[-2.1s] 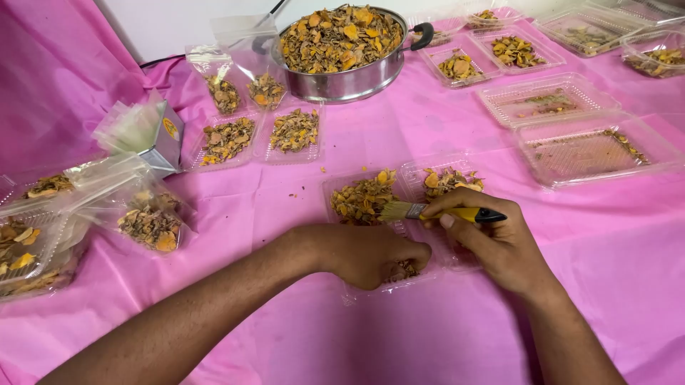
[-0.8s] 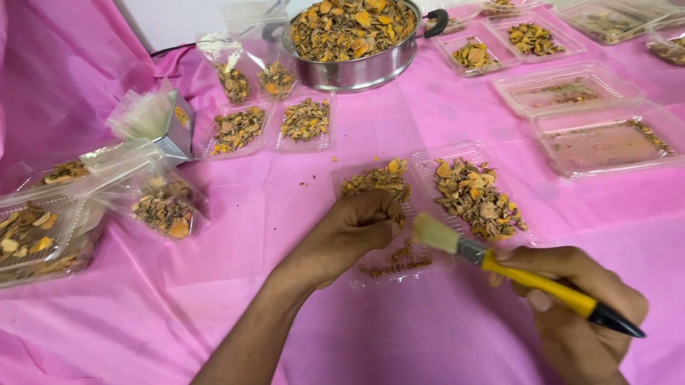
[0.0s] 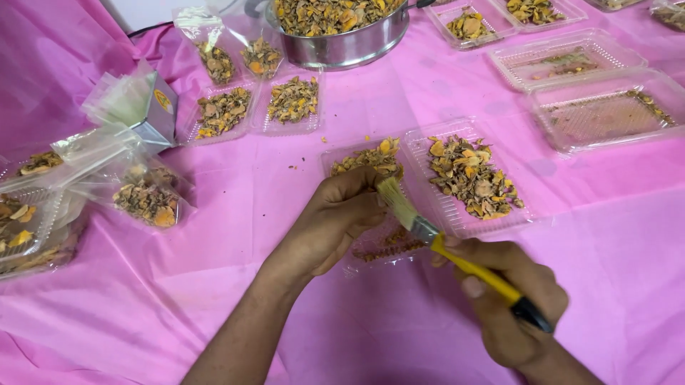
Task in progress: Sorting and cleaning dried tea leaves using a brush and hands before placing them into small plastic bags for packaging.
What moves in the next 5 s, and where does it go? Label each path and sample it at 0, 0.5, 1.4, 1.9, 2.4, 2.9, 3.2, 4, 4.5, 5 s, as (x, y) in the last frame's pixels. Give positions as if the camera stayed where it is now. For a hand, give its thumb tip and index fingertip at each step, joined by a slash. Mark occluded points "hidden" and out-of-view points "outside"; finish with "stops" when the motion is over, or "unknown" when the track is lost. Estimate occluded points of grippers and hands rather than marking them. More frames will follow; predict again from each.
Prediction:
yellow-handled paintbrush: (458, 255) (480, 229) (416, 214) (416, 180) (420, 190) (408, 205) (400, 210) stops
small clear zip bag: hidden hidden hidden hidden hidden hidden hidden hidden outside (398, 140)
left hand: (383, 204)/(382, 203) (365, 157)/(385, 167) (341, 189)/(355, 175) (329, 185)/(340, 164) (4, 262)/(4, 251) outside (48, 75)/(35, 83) (64, 87)/(73, 91) outside (315, 111)/(328, 144)
right hand: (468, 281)/(457, 250) (485, 241)/(467, 217) (421, 213)/(399, 213) (419, 181)/(432, 149) (440, 200)/(423, 186) (423, 224)/(405, 205) (434, 225)/(416, 187) (428, 209)/(418, 198) (448, 188)/(439, 182) (424, 181)/(432, 148)

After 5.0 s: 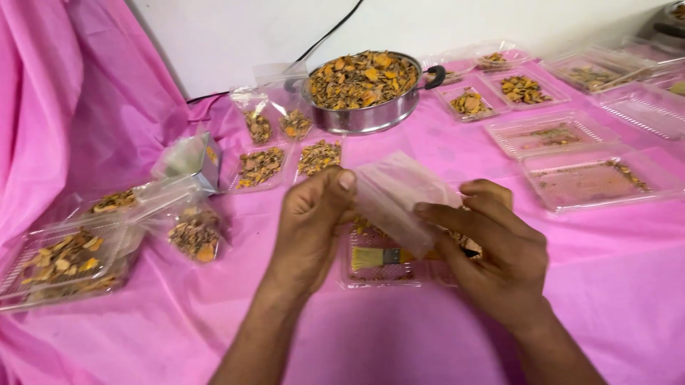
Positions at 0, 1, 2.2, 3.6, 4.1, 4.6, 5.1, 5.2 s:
yellow-handled paintbrush: (412, 256) (412, 256) (412, 256) (412, 256) (412, 256) (408, 254) (434, 218) (469, 203)
small clear zip bag: (405, 201) (364, 251) (420, 226) (389, 233) (388, 194) (329, 205) (325, 197) (329, 194)
left hand: (348, 181)/(354, 202) (393, 285)/(411, 280) (304, 256)/(284, 219) (426, 313)/(388, 204) (404, 221)/(389, 198) (353, 210)/(324, 194) (343, 213)/(316, 172) (343, 212)/(317, 171)
right hand: (425, 232)/(430, 208) (414, 284)/(406, 284) (483, 245)/(485, 231) (427, 240)/(399, 231) (404, 201)/(380, 203) (419, 268)/(401, 252) (456, 238)/(436, 217) (483, 220)/(481, 203)

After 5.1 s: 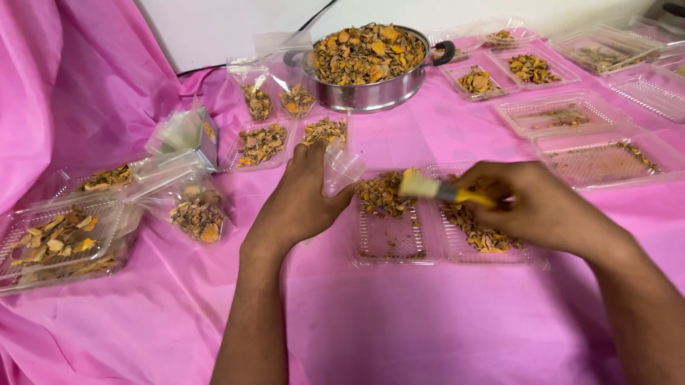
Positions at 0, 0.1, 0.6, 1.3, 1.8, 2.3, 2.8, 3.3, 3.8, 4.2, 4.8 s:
yellow-handled paintbrush: (458, 194) (493, 179) (501, 199) stops
small clear zip bag: (338, 173) (341, 170) (349, 173) (336, 183) (347, 176) (358, 184) (369, 190) (369, 190) (363, 188) (347, 182) (343, 184)
bunch of dried orange-brown tea pieces: (384, 194) (384, 194) (386, 191) (370, 200) (383, 198) (397, 166) (385, 173) (380, 180) (374, 186) (349, 186) (344, 191)
left hand: (358, 189)/(327, 146) (357, 189)/(328, 145) (364, 199)/(339, 153) (352, 209)/(320, 163) (361, 203)/(332, 156) (369, 215)/(343, 160) (382, 219)/(360, 165) (376, 217)/(358, 166) (382, 222)/(358, 169) (363, 206)/(331, 156) (360, 203)/(327, 162)
right hand: (475, 216)/(453, 194) (501, 197)/(498, 180) (398, 198)/(411, 159) (373, 218)/(364, 182) (389, 204)/(370, 186) (404, 183)/(382, 165) (390, 194)/(368, 179) (386, 193)/(371, 187) (383, 187)/(370, 182) (403, 167)/(387, 163) (382, 221)/(376, 198)

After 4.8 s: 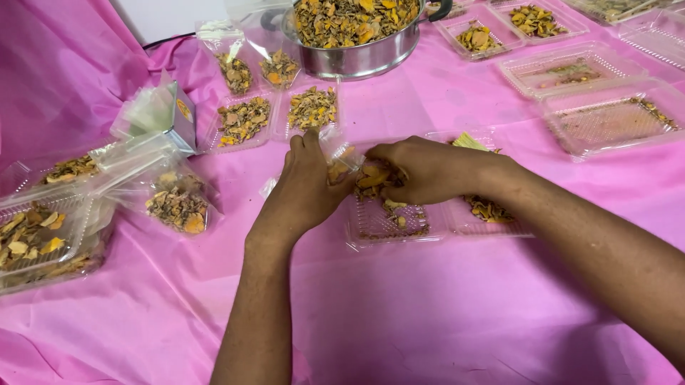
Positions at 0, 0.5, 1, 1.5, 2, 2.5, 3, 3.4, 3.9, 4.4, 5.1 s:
small clear zip bag: (337, 160) (336, 158) (327, 153) (359, 157) (339, 143) (336, 158) (337, 159) (338, 157) (337, 159) (336, 157) (332, 156)
bunch of dried orange-brown tea pieces: (339, 168) (338, 164) (330, 160) (362, 157) (344, 142) (341, 156) stops
left hand: (358, 181)/(318, 137) (357, 180)/(316, 133) (350, 175)/(305, 129) (376, 181)/(360, 153) (364, 166)/(312, 117) (353, 176)/(310, 136) (354, 176)/(310, 134) (357, 174)/(312, 136) (356, 176)/(310, 135) (355, 175)/(307, 134) (353, 170)/(307, 135)
right hand: (383, 199)/(375, 174) (372, 195)/(367, 185) (391, 160)/(377, 154) (371, 139)/(355, 149) (388, 92)/(367, 102) (417, 197)/(410, 172) (407, 181)/(399, 168) (398, 185)/(393, 178) (396, 233)/(380, 181) (385, 214)/(366, 170) (359, 244)/(363, 193)

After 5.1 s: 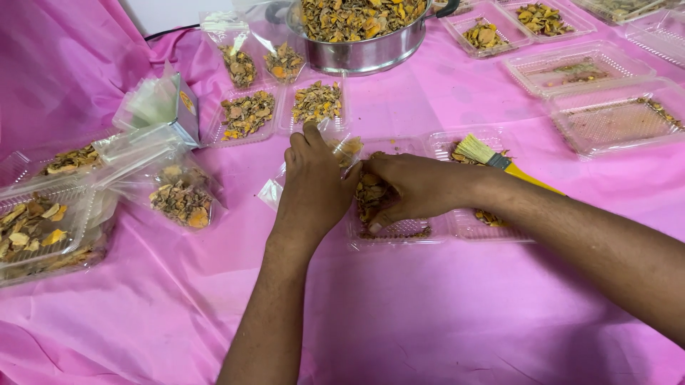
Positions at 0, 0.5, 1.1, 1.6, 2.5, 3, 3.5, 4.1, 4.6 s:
small clear zip bag: (340, 151) (340, 151) (341, 151) (336, 145) (359, 158) (352, 147) (337, 139) (343, 153) (344, 153)
bunch of dried orange-brown tea pieces: (347, 152) (344, 152) (345, 152) (340, 148) (359, 158) (350, 155) (336, 151) (282, 176) (283, 176)
left hand: (361, 166)/(316, 130) (357, 169)/(311, 130) (358, 168)/(313, 131) (356, 168)/(310, 126) (383, 166)/(349, 123) (380, 158)/(338, 110) (363, 156)/(315, 107) (354, 171)/(319, 133) (355, 173)/(321, 133)
right hand: (368, 240)/(371, 189) (369, 227)/(368, 203) (366, 222)/(368, 212) (379, 199)/(364, 186) (387, 137)/(350, 137) (349, 113)/(345, 125) (408, 127)/(360, 116) (395, 178)/(381, 170) (393, 184)/(384, 178)

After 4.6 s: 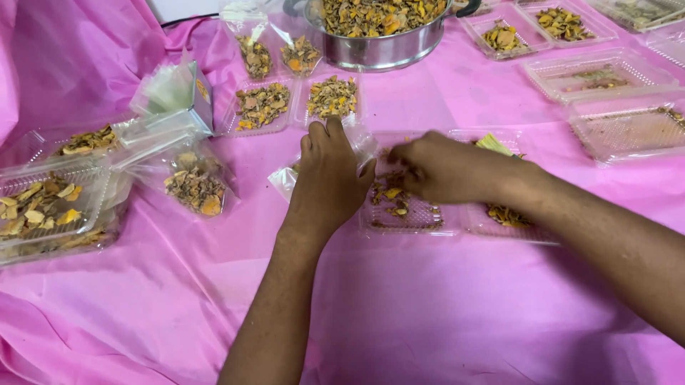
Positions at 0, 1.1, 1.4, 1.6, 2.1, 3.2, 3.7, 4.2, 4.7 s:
small clear zip bag: (359, 148) (359, 145) (356, 146) (356, 145) (356, 147) (355, 145) (354, 145) (353, 143) (346, 135)
bunch of dried orange-brown tea pieces: (296, 168) (296, 169) (295, 170) (295, 168) (294, 170) (293, 170) (293, 169) (291, 168) (348, 149)
left hand: (368, 169)/(337, 127) (372, 167)/(335, 124) (369, 168)/(334, 125) (369, 167)/(334, 125) (370, 165)/(330, 125) (369, 167)/(332, 126) (367, 164)/(329, 128) (371, 164)/(328, 124) (371, 141)/(335, 108)
right hand: (408, 181)/(397, 175) (404, 194)/(379, 181) (433, 181)/(415, 161) (427, 191)/(420, 184) (423, 214)/(386, 164) (382, 204)/(376, 192) (370, 210)/(375, 201) (392, 164)/(370, 161) (338, 99)/(348, 111)

